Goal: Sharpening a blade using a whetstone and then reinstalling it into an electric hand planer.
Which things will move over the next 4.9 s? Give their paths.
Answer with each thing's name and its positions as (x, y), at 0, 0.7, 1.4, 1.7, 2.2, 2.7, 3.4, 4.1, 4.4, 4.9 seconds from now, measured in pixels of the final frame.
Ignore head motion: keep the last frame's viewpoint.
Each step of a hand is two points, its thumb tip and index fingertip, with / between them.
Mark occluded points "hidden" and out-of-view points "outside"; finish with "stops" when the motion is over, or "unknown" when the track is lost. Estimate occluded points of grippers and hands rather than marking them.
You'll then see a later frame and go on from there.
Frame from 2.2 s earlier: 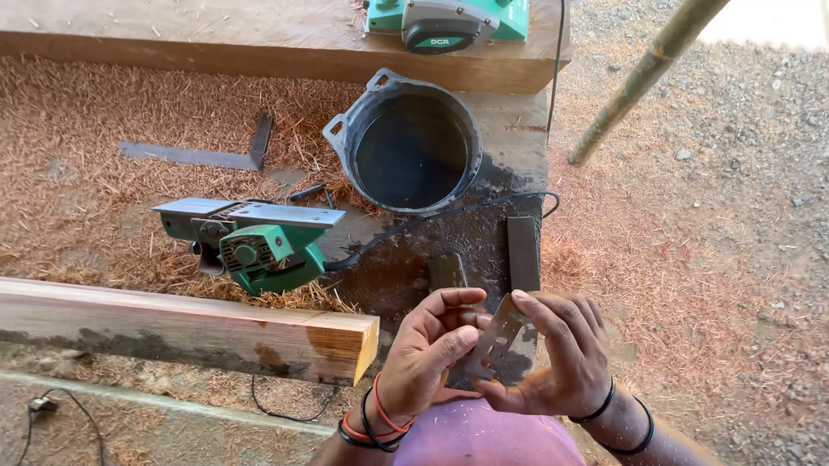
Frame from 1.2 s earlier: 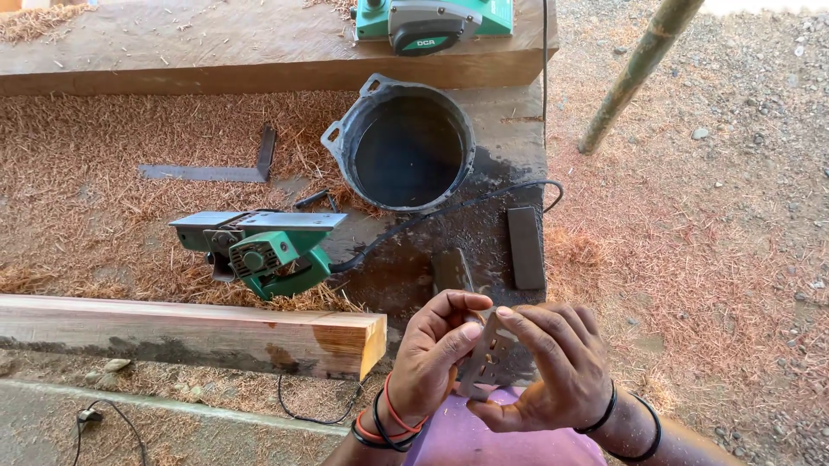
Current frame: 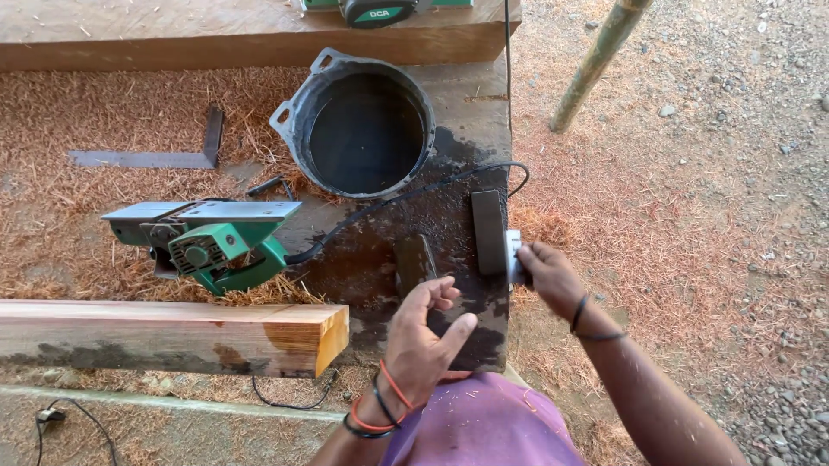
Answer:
slotted metal planer blade: (514, 256) (498, 239) (486, 236) (482, 217) (493, 245) (491, 224) (499, 246) (496, 232) (490, 204) (499, 246)
left hand: (471, 320)/(451, 282) (401, 325)/(385, 296) (378, 320)/(364, 292) (389, 330)/(375, 301) (399, 330)/(387, 303) (412, 338)/(399, 311) (407, 340)/(393, 312) (430, 341)/(421, 311) (438, 339)/(426, 308) (436, 341)/(425, 315)
right hand: (520, 251)/(510, 260) (504, 235)/(510, 217) (504, 255)/(480, 226) (500, 233)/(473, 202) (517, 256)/(480, 231) (518, 251)/(479, 227) (518, 261)/(488, 230) (511, 250)/(489, 218) (506, 218)/(481, 188) (516, 257)/(490, 227)

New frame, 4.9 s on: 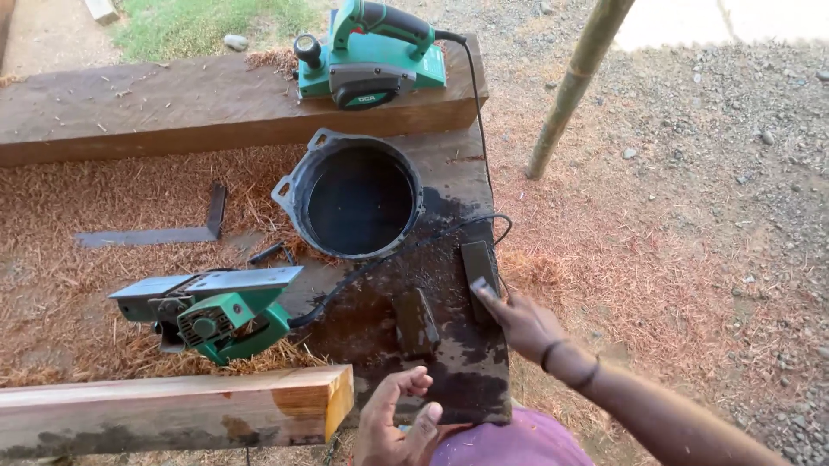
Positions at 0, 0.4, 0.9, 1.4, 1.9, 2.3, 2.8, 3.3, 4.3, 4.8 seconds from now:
slotted metal planer blade: (486, 296) (480, 290) (474, 272) (469, 253) (478, 282) (479, 291) (485, 286) (478, 271) (481, 354) (497, 378)
left hand: (435, 402)/(422, 375) (440, 403)/(427, 372) (439, 403)/(425, 372) (445, 404)/(430, 375) (442, 404)/(428, 375) (440, 405)/(426, 374) (437, 401)/(424, 372) (454, 412)/(441, 380) (469, 355)/(478, 354) (483, 371)/(489, 373)
right hand: (503, 305)/(475, 279) (493, 298)/(469, 274) (490, 292)/(466, 271) (482, 267)/(462, 245) (496, 297)/(470, 272) (491, 301)/(470, 276) (499, 307)/(479, 288) (489, 285)/(475, 265) (502, 363)/(478, 359) (544, 416)/(487, 330)

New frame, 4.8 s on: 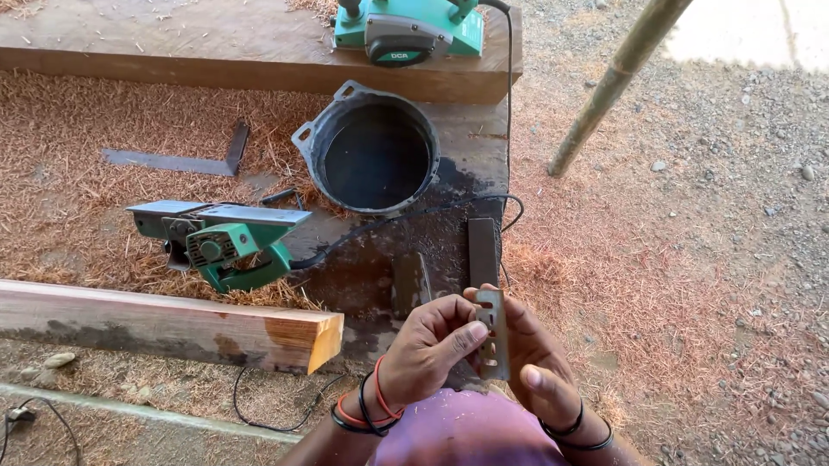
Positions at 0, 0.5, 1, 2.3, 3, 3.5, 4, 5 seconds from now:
slotted metal planer blade: (492, 334) (493, 338) (492, 340) (499, 361) (504, 376) (505, 379) (505, 381) (514, 327)
left hand: (479, 326)/(486, 329) (482, 329)/(482, 338) (480, 333)/(481, 339) (483, 352)/(485, 356) (489, 370)/(491, 370) (492, 370)/(490, 372) (491, 372)/(490, 375) (493, 322)/(503, 330)
right hand: (532, 370)/(490, 291) (518, 376)/(483, 304) (521, 372)/(477, 304) (527, 360)/(484, 319) (528, 356)/(486, 333) (531, 348)/(489, 335) (532, 344)/(488, 335) (530, 363)/(503, 293)

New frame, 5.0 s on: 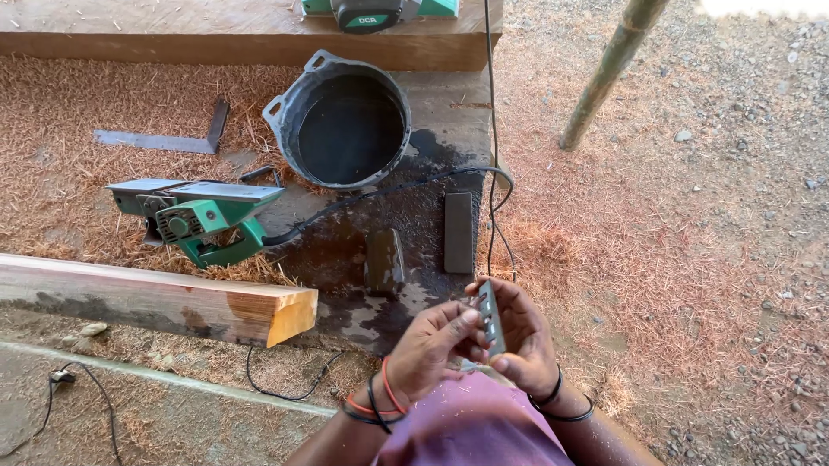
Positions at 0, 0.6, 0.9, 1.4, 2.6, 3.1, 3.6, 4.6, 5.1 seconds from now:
slotted metal planer blade: (491, 320) (542, 300) (542, 295) (540, 291) (469, 223) (473, 230) (473, 238) (468, 212) (476, 242)
small wet brown whetstone: (385, 260) (388, 251) (448, 227) (452, 233) stops
left hand: (470, 314)/(482, 323) (406, 267)/(360, 237) (467, 243)/(424, 204) (439, 193)/(399, 169) (412, 238)/(418, 209) (328, 268)/(325, 239) (446, 265)/(435, 236) stops
right hand: (499, 358)/(482, 285) (554, 323)/(536, 279) (553, 315)/(534, 277) (541, 301)/(540, 273) (466, 236)/(473, 207) (475, 242)/(470, 211) (478, 259)/(462, 228) (475, 229)/(461, 199) (490, 263)/(467, 232)

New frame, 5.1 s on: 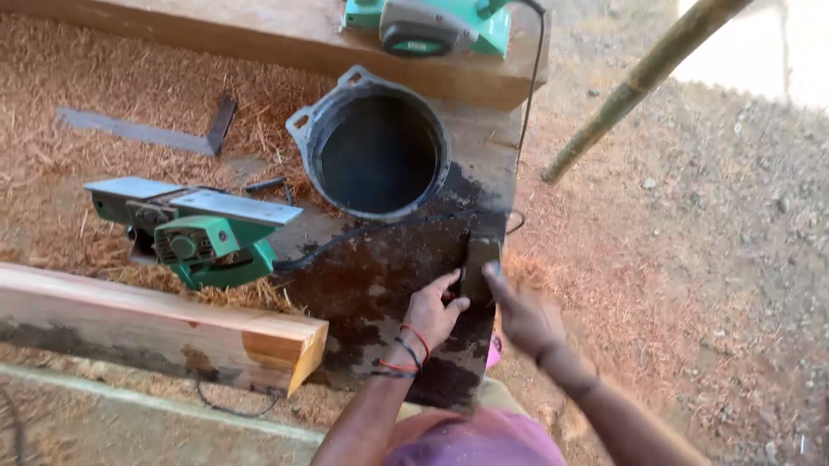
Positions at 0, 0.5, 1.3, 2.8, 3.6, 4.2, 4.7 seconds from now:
slotted metal planer blade: (495, 278) (488, 236) (491, 256) (494, 287) (491, 273) (485, 238) (495, 289)
right hand: (509, 301)/(486, 268) (494, 255)/(483, 221) (493, 276)/(484, 241) (496, 306)/(483, 277) (494, 300)/(482, 264) (491, 260)/(480, 225) (500, 311)/(486, 281)

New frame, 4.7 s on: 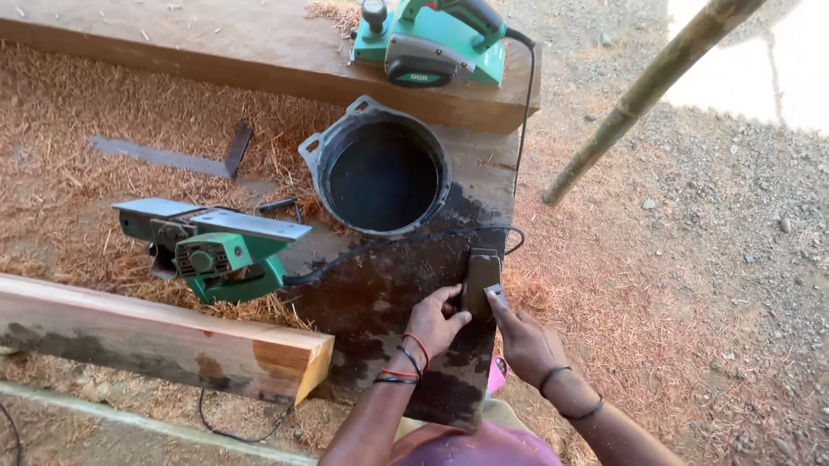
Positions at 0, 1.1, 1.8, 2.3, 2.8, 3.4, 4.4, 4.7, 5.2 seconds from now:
slotted metal planer blade: (496, 300) (495, 298) (495, 297) (489, 258) (490, 261) (487, 264) (492, 293) (496, 303) (492, 266)
right hand: (501, 323)/(487, 293) (500, 322)/(487, 290) (498, 322)/(488, 291) (493, 280)/(485, 248) (485, 283)/(484, 249) (494, 285)/(484, 254) (497, 314)/(487, 284) (499, 326)/(489, 294) (496, 289)/(488, 257)

